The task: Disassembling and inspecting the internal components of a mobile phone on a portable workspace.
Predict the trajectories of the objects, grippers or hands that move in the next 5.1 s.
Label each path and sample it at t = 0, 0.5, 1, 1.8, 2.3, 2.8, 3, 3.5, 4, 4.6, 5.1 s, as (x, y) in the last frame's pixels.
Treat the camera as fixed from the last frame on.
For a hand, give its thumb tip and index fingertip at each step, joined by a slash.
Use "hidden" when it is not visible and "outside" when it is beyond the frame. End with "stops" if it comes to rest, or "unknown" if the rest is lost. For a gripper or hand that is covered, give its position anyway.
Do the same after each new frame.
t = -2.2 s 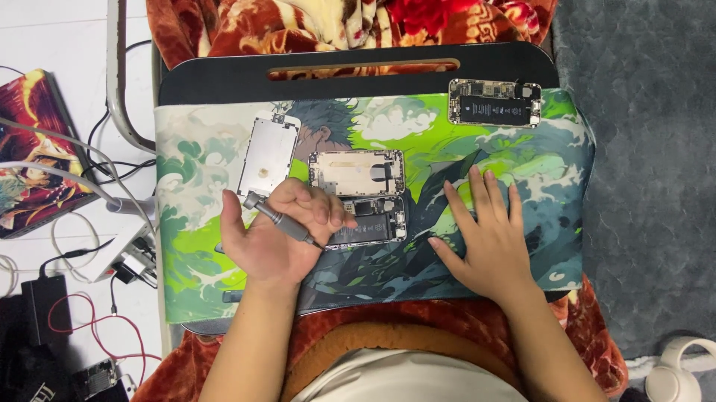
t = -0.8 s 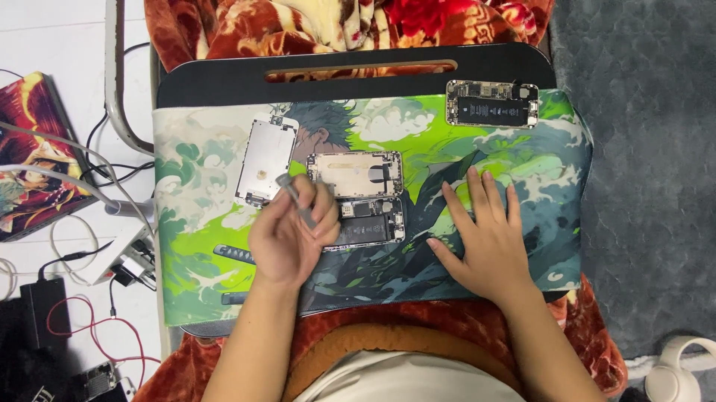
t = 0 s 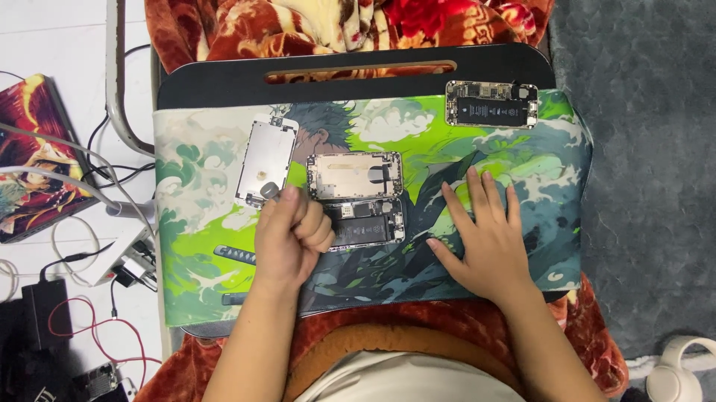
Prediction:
gray precision screwdriver: (281, 203) (290, 202) (282, 209) (298, 216) (293, 226) (286, 221) (292, 224) (282, 218) (288, 212) stops
left hand: (289, 191)/(287, 226) (259, 181)/(291, 224) (310, 200)/(292, 227) (262, 202)/(301, 240) (261, 211)/(306, 250) (249, 203)/(288, 246) (268, 212)/(298, 250) (324, 211)/(290, 239) (309, 215)/(297, 233) (272, 210)/(293, 235) (258, 196)/(289, 236)

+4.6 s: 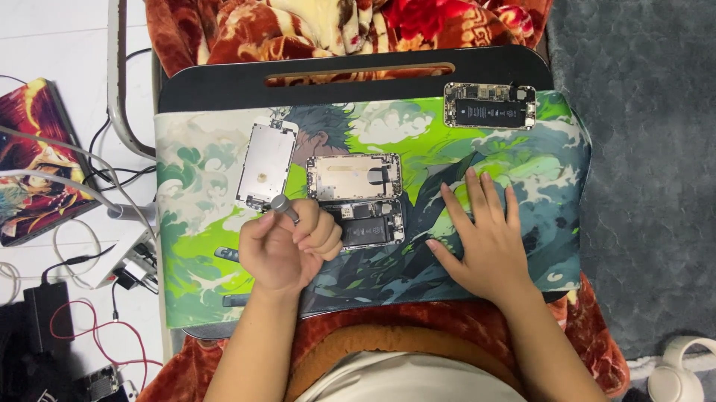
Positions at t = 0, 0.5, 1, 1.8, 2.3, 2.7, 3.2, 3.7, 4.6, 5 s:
gray precision screwdriver: (292, 214) (291, 214) (283, 220) (296, 214) (303, 225) (321, 231) (294, 218) (284, 223) (315, 214) (297, 230)
left hand: (272, 213)/(292, 237) (258, 200)/(289, 239) (315, 219)/(294, 243) (280, 215)/(297, 239) (261, 209)/(317, 245) (279, 226)/(356, 227) (236, 194)/(311, 196) (225, 187)/(293, 185) (249, 180)/(321, 209) (262, 215)/(294, 253)

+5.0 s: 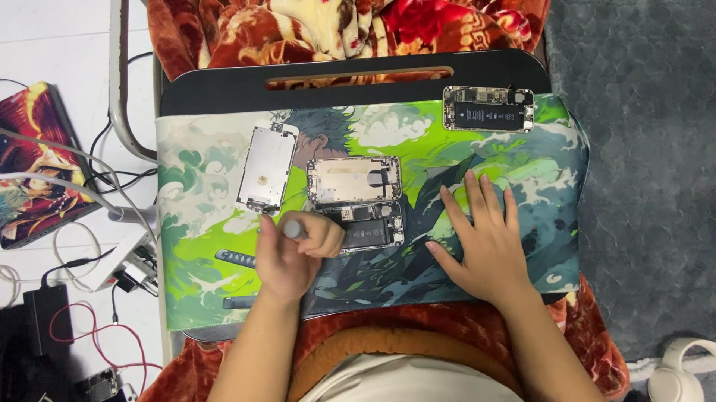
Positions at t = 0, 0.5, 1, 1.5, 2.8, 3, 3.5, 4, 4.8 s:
gray precision screwdriver: (298, 231) (309, 239) (308, 239) (303, 235) (306, 231) (306, 230) (312, 222) (303, 217) (299, 225)
left hand: (264, 216)/(295, 254) (306, 235)/(306, 260) (305, 235)/(305, 259) (287, 214)/(304, 256) (290, 206)/(307, 254) (289, 207)/(309, 252) (294, 207)/(315, 246) (314, 216)/(318, 242) (272, 199)/(300, 247)

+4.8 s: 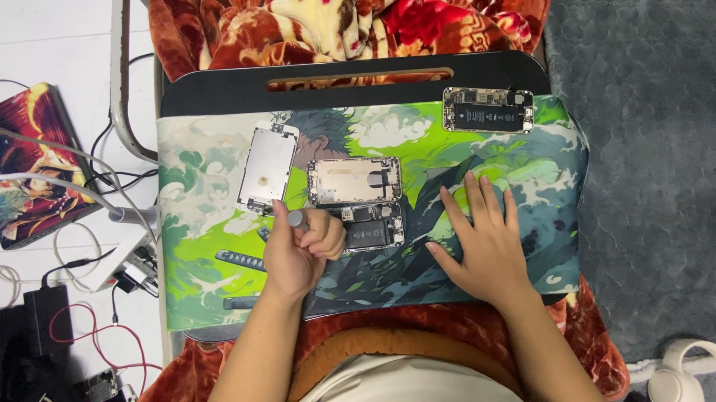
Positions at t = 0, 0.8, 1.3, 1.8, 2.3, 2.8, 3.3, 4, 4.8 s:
gray precision screwdriver: (300, 224) (301, 226) (301, 214) (281, 223) (310, 214) (300, 216) (311, 226) (294, 217) (319, 198)
left hand: (274, 199)/(301, 246) (344, 229)/(306, 250) (316, 224)/(312, 238) (322, 210)/(291, 243) (334, 220)/(313, 241) (278, 209)/(307, 241) (351, 219)/(311, 255) (272, 212)/(302, 239) (333, 200)/(337, 218)

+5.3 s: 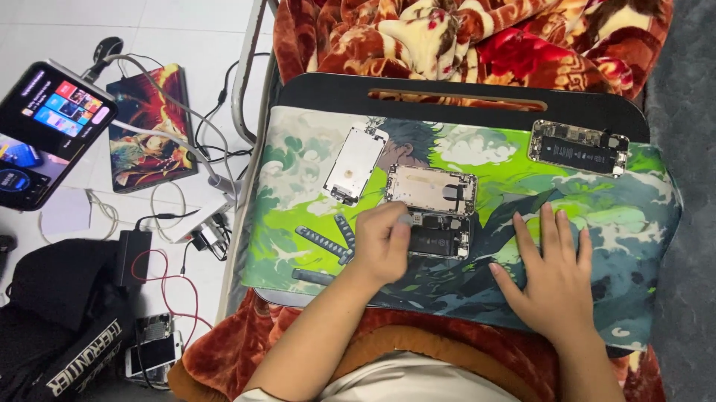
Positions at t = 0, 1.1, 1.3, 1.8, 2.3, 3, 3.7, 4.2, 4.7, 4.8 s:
gray precision screwdriver: (403, 221) (156, 179) (185, 192) (333, 214) (328, 219) (342, 228) (358, 212) (346, 224) (368, 197) (366, 214)
left hand: (408, 227)/(405, 235) (148, 167)/(150, 179) (178, 165)/(181, 188) (322, 206)/(340, 235) (351, 221)/(346, 226) (358, 201)/(350, 203) (367, 214)/(360, 196) (361, 226)/(358, 207) (360, 222)/(357, 202) (361, 229)/(360, 207)

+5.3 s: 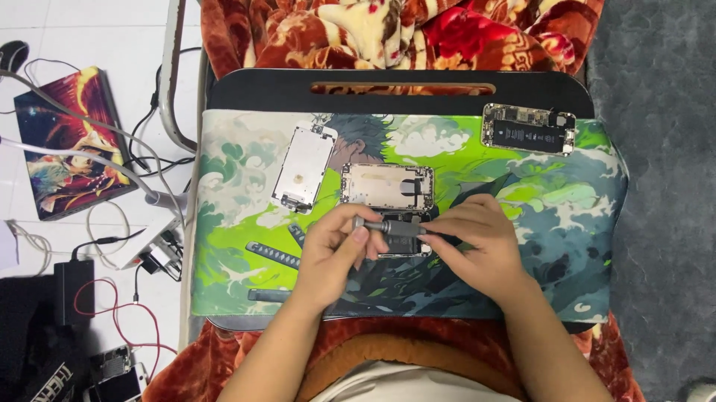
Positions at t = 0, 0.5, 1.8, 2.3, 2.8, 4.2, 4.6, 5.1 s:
right hand: (424, 235)/(423, 227) (436, 226)/(428, 224) (461, 206)/(431, 236) (457, 207)/(431, 239) (437, 225)/(433, 229) (437, 220)/(426, 234) (462, 207)/(432, 240) (461, 205)/(429, 241)

